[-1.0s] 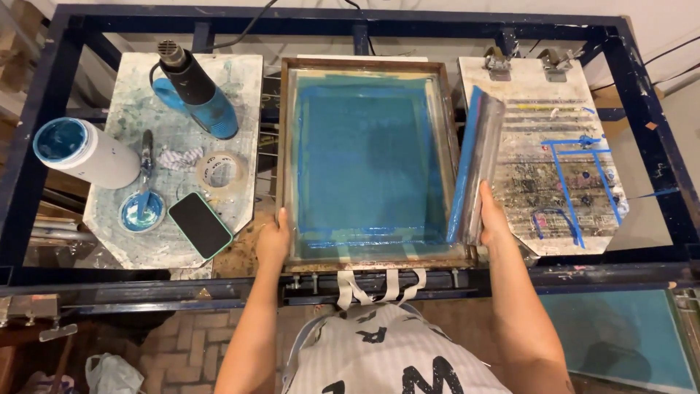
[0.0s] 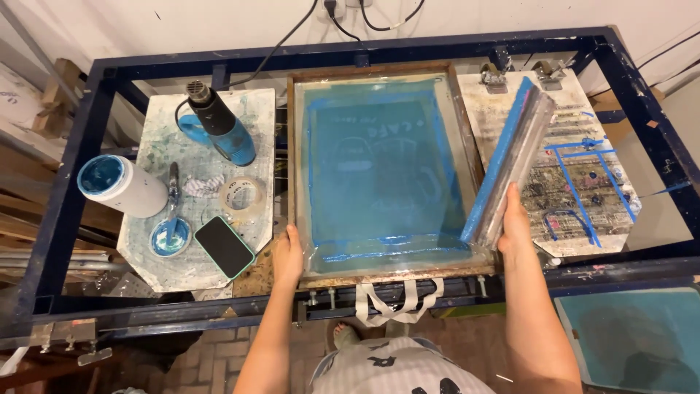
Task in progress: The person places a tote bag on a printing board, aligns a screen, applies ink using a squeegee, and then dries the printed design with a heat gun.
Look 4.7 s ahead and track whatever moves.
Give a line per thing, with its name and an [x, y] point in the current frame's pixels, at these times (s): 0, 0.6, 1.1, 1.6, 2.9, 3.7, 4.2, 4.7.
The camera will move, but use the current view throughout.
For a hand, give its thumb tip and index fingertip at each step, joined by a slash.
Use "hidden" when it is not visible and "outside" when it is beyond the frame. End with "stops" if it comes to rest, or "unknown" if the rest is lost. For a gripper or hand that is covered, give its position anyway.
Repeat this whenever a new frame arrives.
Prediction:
wooden-framed blue printing screen: [385, 173] [553, 180] [656, 200] [665, 201] [619, 193] [656, 191] [662, 199] [648, 195]
metal squeegee with blue blade: [509, 164] [653, 186] outside outside [604, 102] [672, 247] outside outside
left hand: [290, 223]/[294, 233] [443, 229]/[424, 225] [570, 240]/[546, 244] [590, 258]/[551, 255] [563, 263]/[547, 286] [586, 267]/[557, 277] [589, 266]/[558, 275] [578, 265]/[545, 261]

